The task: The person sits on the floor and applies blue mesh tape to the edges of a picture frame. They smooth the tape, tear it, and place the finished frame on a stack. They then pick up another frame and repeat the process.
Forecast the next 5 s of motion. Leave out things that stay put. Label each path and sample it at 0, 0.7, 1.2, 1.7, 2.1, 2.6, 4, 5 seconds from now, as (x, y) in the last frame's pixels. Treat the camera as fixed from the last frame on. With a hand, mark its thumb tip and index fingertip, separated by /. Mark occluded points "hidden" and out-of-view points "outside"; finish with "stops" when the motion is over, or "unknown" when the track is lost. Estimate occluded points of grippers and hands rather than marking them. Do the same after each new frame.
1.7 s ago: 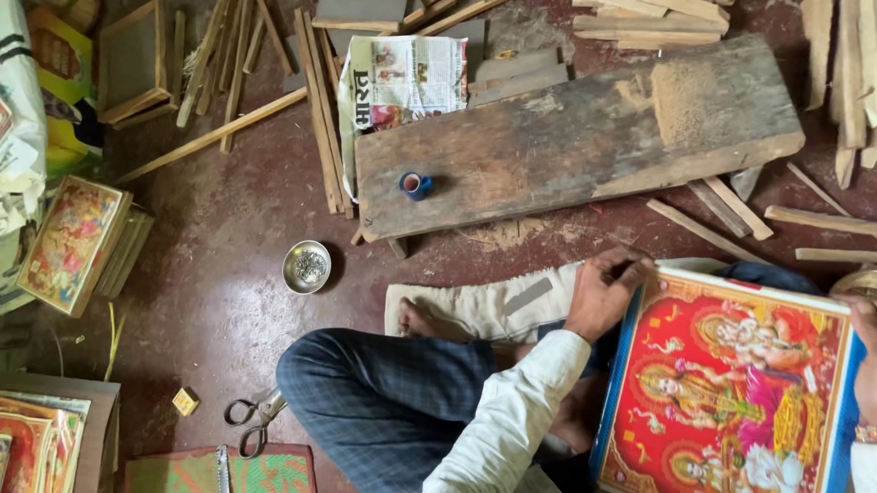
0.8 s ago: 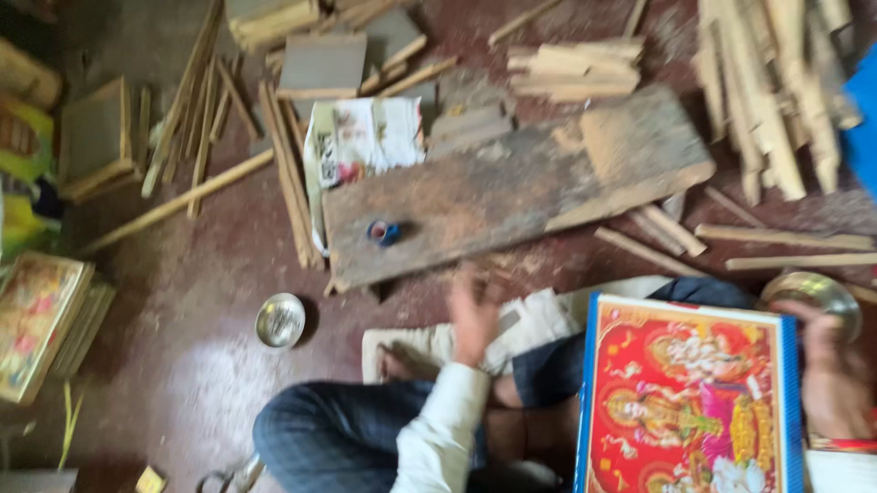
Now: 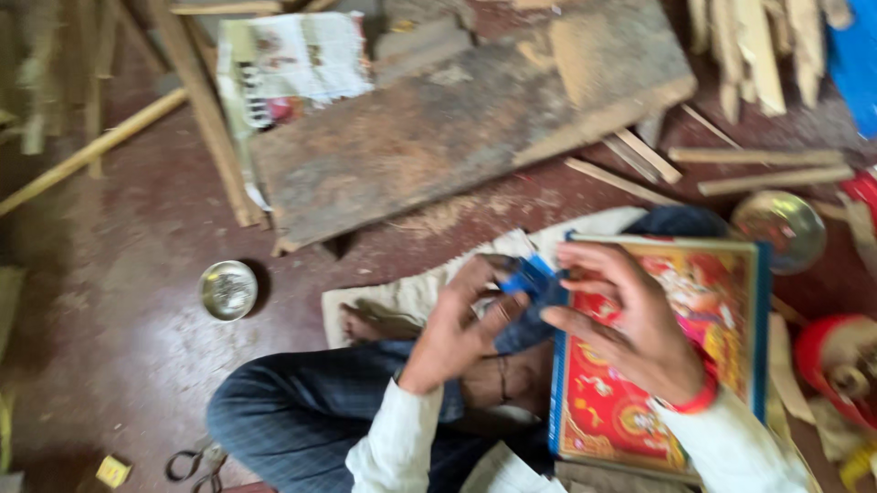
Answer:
roll of blue mesh tape: (521, 281) (660, 317) (624, 232) (592, 215) (610, 211) (613, 210) (589, 216) (577, 224)
left hand: (506, 300)/(502, 284) (619, 341)/(617, 326) (604, 247)/(588, 238) (583, 231)/(550, 236) (597, 227)/(557, 232) (597, 229)/(560, 233) (583, 230)/(554, 230) (573, 235)/(550, 234)
right hand: (559, 311)/(566, 252) (661, 328)/(664, 274) (778, 247)/(867, 210) (787, 238)/outside (780, 229)/outside (777, 227)/outside (766, 240)/(814, 206) (766, 229)/(808, 186)

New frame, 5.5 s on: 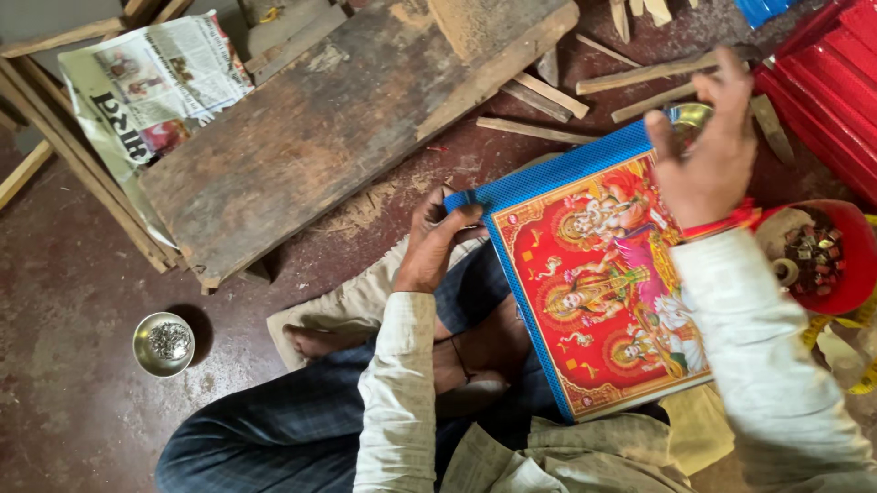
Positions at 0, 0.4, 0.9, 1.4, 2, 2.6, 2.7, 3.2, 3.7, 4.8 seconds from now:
picture frame with red deity print: (603, 281) (615, 282) (592, 295) (593, 284) (614, 295) (629, 292) (626, 297) (612, 299) (619, 297) (633, 282)
roll of blue mesh tape: (456, 203) (446, 206) (448, 213) (446, 206) (473, 190) (487, 183) (487, 189) (475, 195) (465, 190) (456, 198)
flat grey metal blade: hidden hidden hidden hidden (394, 269) (394, 269) (394, 269) (394, 269) (394, 269) (387, 241)
left hand: (471, 207)/(461, 210) (456, 215)/(454, 214) (457, 219)/(451, 220) (453, 214)/(446, 214) (483, 195)/(481, 193) (490, 191)/(488, 174) (492, 196)/(483, 172) (484, 197)/(480, 174) (487, 196)/(450, 164) (412, 266)/(405, 257)
right hand: (645, 117)/(705, 65) (444, 156)/(443, 108) (594, 91)/(593, 60) (607, 65)/(618, 38) (687, 155)/(724, 128) (507, 185)/(550, 118) (513, 187)/(554, 124) (509, 203)/(483, 152) (508, 205)/(475, 157) (475, 211)/(428, 159)

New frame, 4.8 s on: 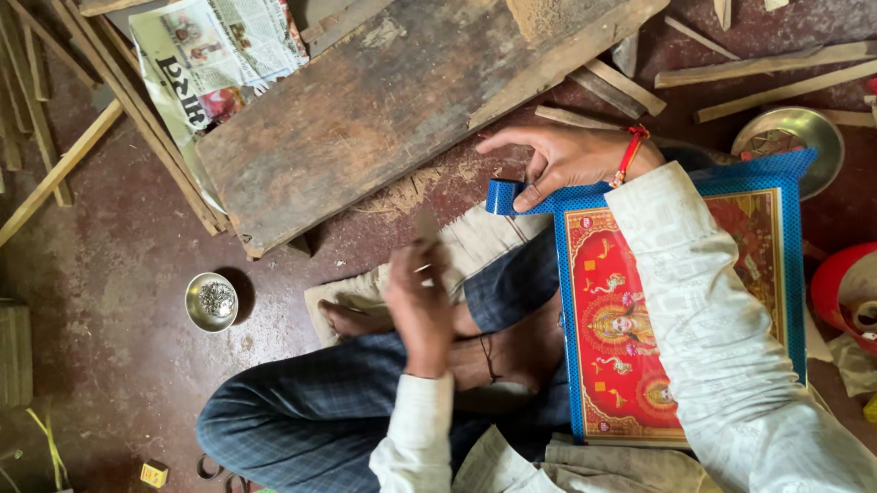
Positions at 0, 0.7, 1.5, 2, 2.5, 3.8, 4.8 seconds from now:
picture frame with red deity print: (678, 315) (680, 318) (677, 322) (677, 322) (656, 316) (682, 368) (680, 406)
roll of blue mesh tape: (503, 197) (504, 196) (481, 173) (381, 178) (311, 166) stops
flat grey metal blade: (426, 230) (530, 204) (473, 260) stops
left hand: (448, 258)/(442, 249) (541, 215)/(539, 204) (472, 261)/(448, 234) (386, 192)/(373, 180) (448, 221)/(451, 214) (590, 301)/(580, 301) (522, 345)/(483, 292)
right hand: (520, 213)/(479, 151) (521, 211)/(480, 148) (497, 198)/(473, 121) (483, 204)/(473, 109) (733, 209)/(806, 161) outside (808, 372)/(822, 365)

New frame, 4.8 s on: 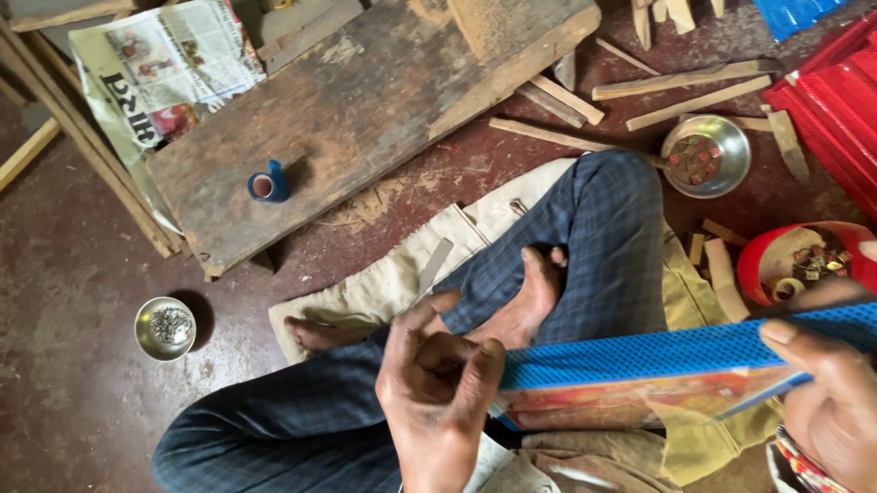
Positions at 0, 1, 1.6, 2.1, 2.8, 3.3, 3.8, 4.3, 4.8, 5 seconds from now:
picture frame with red deity print: (651, 390) (635, 401) (657, 404) (631, 404) (651, 406) (645, 402) (642, 401) (593, 391) (595, 405) (589, 403)
left hand: (496, 346)/(453, 298) (529, 355)/(523, 313) (578, 383)/(556, 374) (476, 355)/(449, 298) (561, 413)/(530, 372) (635, 445)/(551, 340) (662, 388)/(629, 337) (764, 396)/(766, 364) (738, 393)/(746, 358) (736, 393)/(745, 360)
right hand: (757, 340)/(768, 332) (754, 348)/(770, 351) (761, 355)/(770, 352) (763, 344)/(772, 338) (737, 338)/(750, 347) (754, 339)/(814, 252) (756, 368)/(839, 278) (707, 396)/(781, 286) (663, 397)/(753, 379) (657, 395)/(725, 372)

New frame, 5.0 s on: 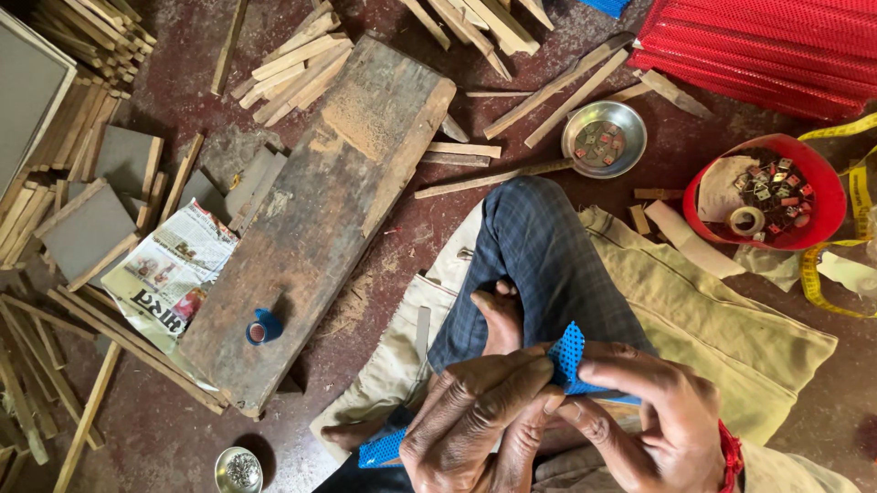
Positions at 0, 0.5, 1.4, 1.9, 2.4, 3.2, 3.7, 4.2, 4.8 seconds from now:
picture frame with red deity print: (541, 427) (543, 430) (567, 440) (545, 431) (520, 365) (478, 276) (586, 294) (599, 319) (568, 317)
roll of blue mesh tape: (262, 329) (262, 329) (262, 329) (262, 329) (262, 329) (262, 329) (262, 329) (262, 329) (401, 334)
left hand: (557, 395)/(542, 367) (573, 407)/(562, 373) (565, 455)/(563, 410) (573, 398)/(496, 321) (471, 295)/(451, 245) (335, 321)/(356, 324) (537, 445)/(531, 414) (280, 359)/(255, 357) (410, 362)/(393, 336)
right hand: (568, 405)/(600, 366) (569, 413)/(595, 378) (573, 456)/(629, 386) (565, 398)/(549, 331) (630, 385)/(637, 362) (637, 253)/(581, 261) (608, 169)/(596, 164) (582, 187)/(572, 197) (552, 202)/(549, 177)

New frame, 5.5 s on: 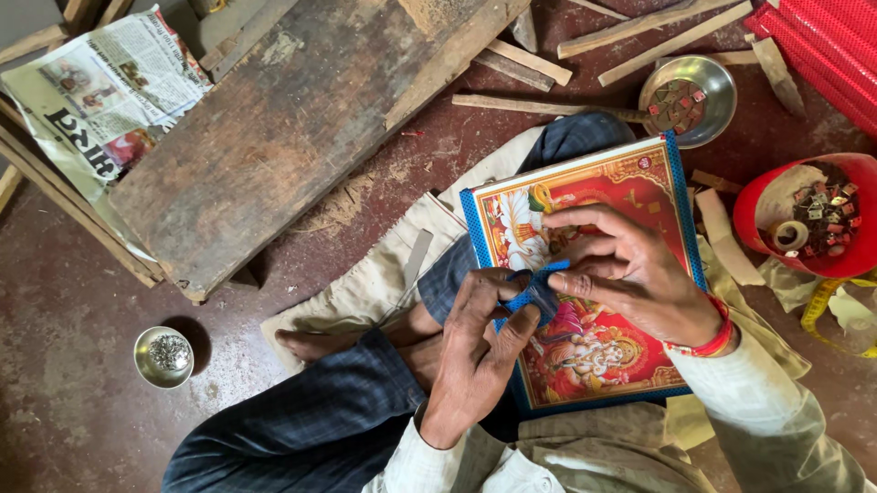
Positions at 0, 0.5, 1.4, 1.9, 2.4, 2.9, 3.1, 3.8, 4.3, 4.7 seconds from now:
roll of blue mesh tape: (521, 294) (524, 243) (441, 178) (430, 187) (434, 188) (434, 185) (439, 187) stops
left hand: (535, 310)/(526, 298) (551, 267)/(538, 246) (475, 176)/(451, 193) (472, 189)/(435, 206) (478, 186)/(441, 204) (478, 189)/(443, 201) stops
right hand: (559, 290)/(549, 223) (590, 228)/(607, 127) (696, 113)/(800, 3) (672, 122)/(795, 10) (673, 125)/(795, 20) (672, 125)/(791, 40) (672, 132)/(793, 46) (680, 130)/(793, 52) (675, 126)/(784, 48) (669, 132)/(779, 38)

